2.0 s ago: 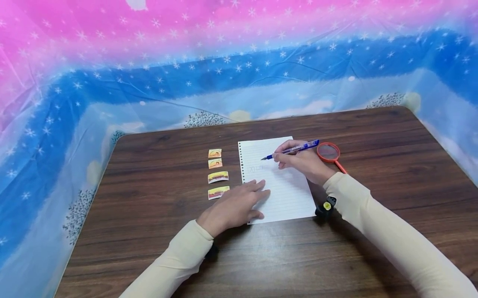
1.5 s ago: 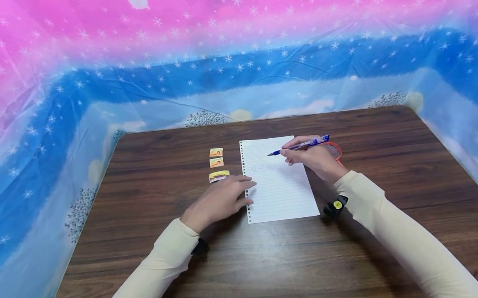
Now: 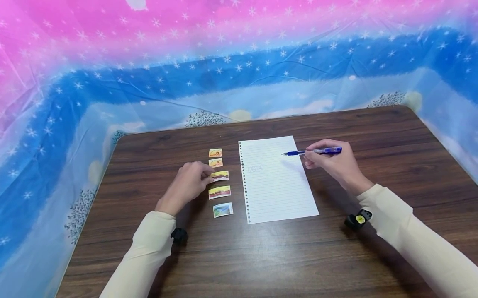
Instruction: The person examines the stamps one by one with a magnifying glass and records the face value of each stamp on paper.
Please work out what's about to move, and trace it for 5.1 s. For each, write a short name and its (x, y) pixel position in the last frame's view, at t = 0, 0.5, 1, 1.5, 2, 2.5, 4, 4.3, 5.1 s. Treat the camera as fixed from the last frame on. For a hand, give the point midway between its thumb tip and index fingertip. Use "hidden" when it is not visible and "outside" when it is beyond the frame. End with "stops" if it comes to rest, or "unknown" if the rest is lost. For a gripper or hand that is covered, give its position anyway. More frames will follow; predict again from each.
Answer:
blue ballpoint pen: (312, 151) (318, 152) (323, 153) (326, 156) (324, 160) (319, 167) (320, 172) stops
right hand: (299, 152) (306, 151) (312, 152) (317, 155) (318, 162) (318, 172) (313, 177) (317, 172) (335, 166)

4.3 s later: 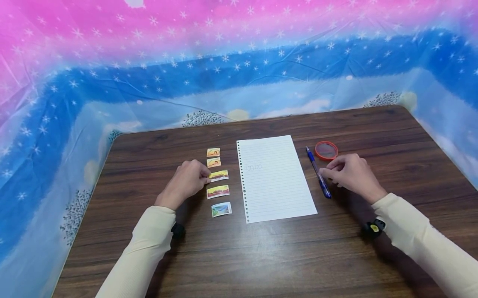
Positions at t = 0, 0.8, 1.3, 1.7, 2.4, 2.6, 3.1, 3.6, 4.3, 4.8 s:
red magnifying glass: (329, 153) (329, 153) (329, 154) (329, 154) (315, 145) (302, 143) (267, 146) (238, 158) (224, 174) (224, 174)
right hand: (315, 172) (332, 165) (333, 171) (333, 173) (321, 162) (309, 160) (278, 161) (252, 169) (241, 181) (240, 182)

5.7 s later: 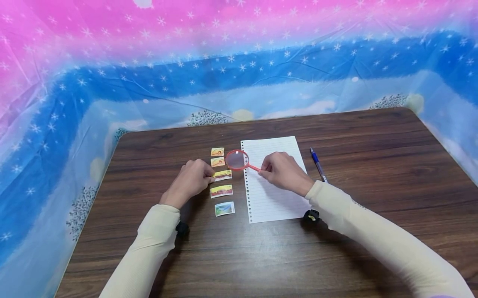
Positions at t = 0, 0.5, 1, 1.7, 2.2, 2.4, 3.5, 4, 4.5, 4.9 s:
red magnifying glass: (241, 162) (267, 148) (298, 142) (330, 143) (335, 148) stops
left hand: (210, 180) (210, 180) (211, 179) (211, 180) (212, 180) (212, 180) (212, 179) (212, 172) (233, 170) (248, 177)
right hand: (256, 173) (278, 163) (305, 158) (332, 161) (337, 165) (337, 166) (337, 167) (339, 162) (330, 158) (321, 162)

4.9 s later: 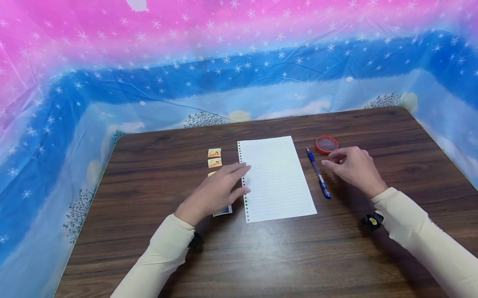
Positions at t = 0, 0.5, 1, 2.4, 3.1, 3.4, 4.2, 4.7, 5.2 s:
blue ballpoint pen: (318, 173) (318, 173) (318, 172) (317, 155) (320, 145) (324, 143) (317, 142) (308, 146) (301, 147)
left hand: (245, 177) (259, 190) (263, 198) (263, 200) unknown
right hand: (317, 161) (309, 171) (310, 177) (315, 164) (315, 147) (314, 142) (306, 142) (294, 146) (284, 150)

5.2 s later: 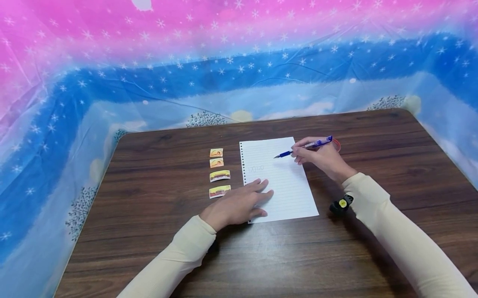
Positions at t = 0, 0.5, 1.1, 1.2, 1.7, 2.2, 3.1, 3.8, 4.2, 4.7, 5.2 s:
blue ballpoint pen: (303, 148) (297, 152) stops
right hand: (286, 150) (277, 155) (272, 160) (272, 161) (271, 161) (271, 163) (273, 162) stops

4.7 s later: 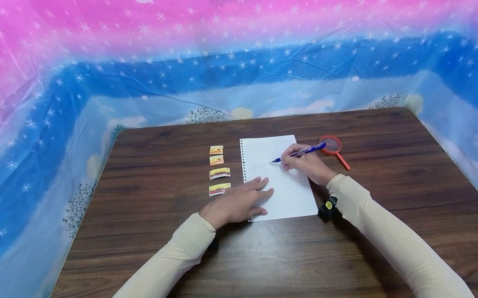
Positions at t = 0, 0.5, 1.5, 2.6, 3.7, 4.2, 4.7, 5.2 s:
blue ballpoint pen: (299, 153) (297, 154) (299, 154) (299, 152) (304, 149) (310, 147) (318, 146) (323, 147)
right hand: (276, 159) (275, 158) (276, 159) (276, 156) (280, 152) (286, 148) (299, 147) (309, 146)

